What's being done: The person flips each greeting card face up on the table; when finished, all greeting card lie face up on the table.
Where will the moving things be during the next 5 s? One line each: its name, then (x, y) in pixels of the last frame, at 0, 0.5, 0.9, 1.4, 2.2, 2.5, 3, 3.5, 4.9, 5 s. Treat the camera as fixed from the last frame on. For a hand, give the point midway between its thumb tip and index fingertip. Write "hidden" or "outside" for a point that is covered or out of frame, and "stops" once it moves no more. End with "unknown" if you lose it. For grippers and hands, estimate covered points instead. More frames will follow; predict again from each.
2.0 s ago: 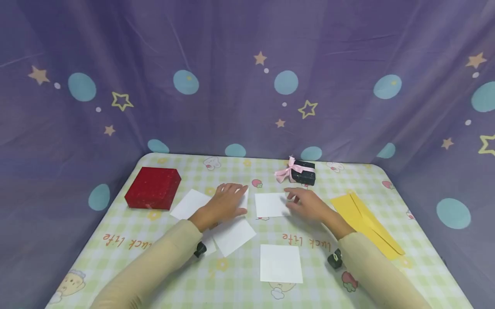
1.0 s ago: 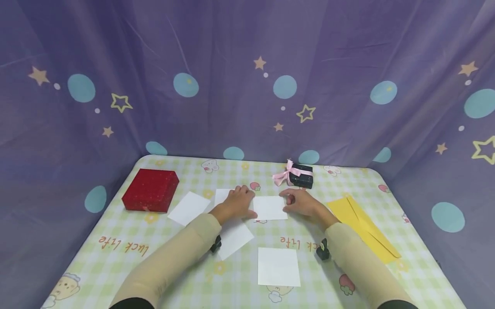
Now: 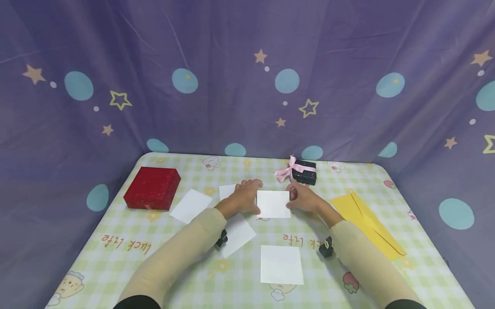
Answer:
white greeting card with pink blossoms: (274, 204) (277, 194) (280, 189) (283, 196) (294, 201) (297, 201) stops
left hand: (256, 197) (262, 191) (261, 196) (265, 203) (276, 208) (280, 210) (283, 212) (285, 212) (261, 231) (260, 238)
right hand: (282, 199) (284, 195) (287, 192) (289, 191) (300, 195) (303, 196) (307, 198) (306, 198) (290, 225) (288, 234)

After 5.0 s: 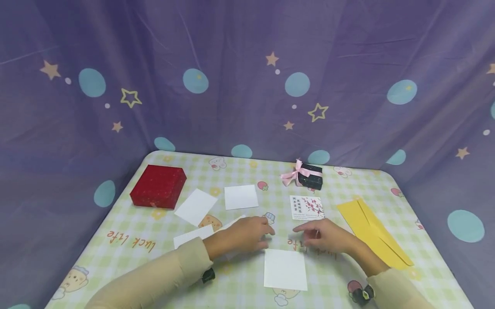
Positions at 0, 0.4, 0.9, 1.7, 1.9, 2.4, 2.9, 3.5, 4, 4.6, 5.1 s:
white greeting card with four large red characters: (285, 269) (285, 269) (285, 268) (285, 270) (286, 270) (288, 232) (294, 220) (301, 229) (312, 234) (315, 238) (315, 238)
left hand: (265, 240) (264, 255) (264, 258) (263, 260) (265, 259) (273, 227) (275, 226) (282, 237) (291, 245) (295, 249) (296, 250)
right hand: (293, 238) (290, 256) (291, 257) (292, 259) (292, 258) (297, 233) (300, 218) (305, 223) (315, 230) (318, 232) (317, 234)

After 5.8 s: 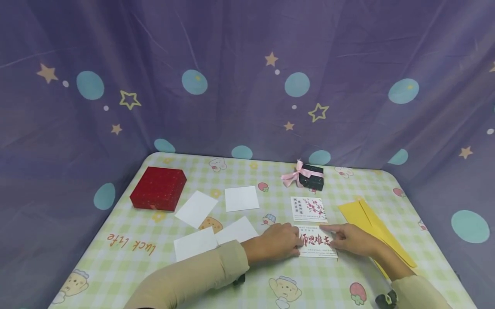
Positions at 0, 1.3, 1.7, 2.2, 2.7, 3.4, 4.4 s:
white greeting card with six red characters: (241, 198) (241, 198) (241, 199) (242, 198) (244, 193) (259, 190) (270, 204)
left hand: (296, 251) (223, 197) (221, 198) (221, 197) (222, 187) (239, 196) (250, 211)
right hand: (319, 236) (251, 191) (248, 192) (248, 193) (253, 189) (263, 189) (273, 200)

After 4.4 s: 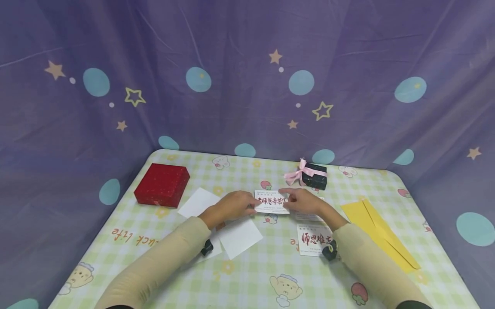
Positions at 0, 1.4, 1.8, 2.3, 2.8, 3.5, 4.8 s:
left hand: (253, 209) (253, 213) (242, 204) (221, 220) (216, 237) (215, 241) (219, 230)
right hand: (275, 198) (275, 204) (268, 197) (247, 212) (242, 222) (243, 224) (245, 219)

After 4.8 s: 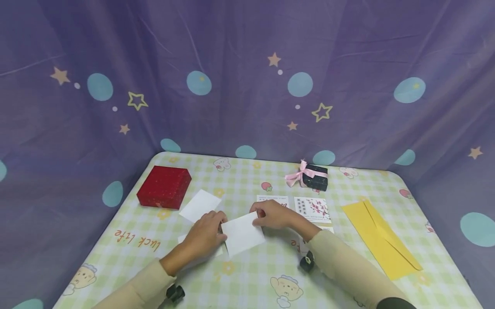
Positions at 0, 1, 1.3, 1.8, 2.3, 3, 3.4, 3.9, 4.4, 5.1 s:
white greeting card with sunflowers: (243, 233) (258, 214) (263, 223) (271, 232) (271, 234) (270, 234) stops
left hand: (220, 231) (238, 226) (244, 233) (252, 242) (253, 244) (253, 244) (253, 244) (235, 224) (192, 224) (176, 247)
right hand: (246, 220) (266, 214) (271, 222) (278, 232) (278, 236) (277, 236) (277, 236) (258, 215) (225, 220) (208, 234)

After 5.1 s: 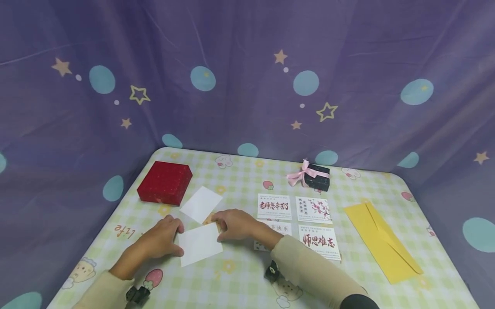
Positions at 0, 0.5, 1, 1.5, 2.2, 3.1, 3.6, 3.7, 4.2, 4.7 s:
white greeting card with five red characters: (200, 244) (201, 244) (201, 243) (206, 219) (233, 201) (238, 204) stops
left hand: (176, 245) (177, 244) (178, 239) (186, 215) (213, 211) (220, 209) (220, 210) (221, 210) (218, 210) (187, 208)
right hand: (208, 232) (210, 232) (211, 229) (220, 220) (239, 196) (243, 198) (242, 201) (242, 201) (242, 200) (226, 187)

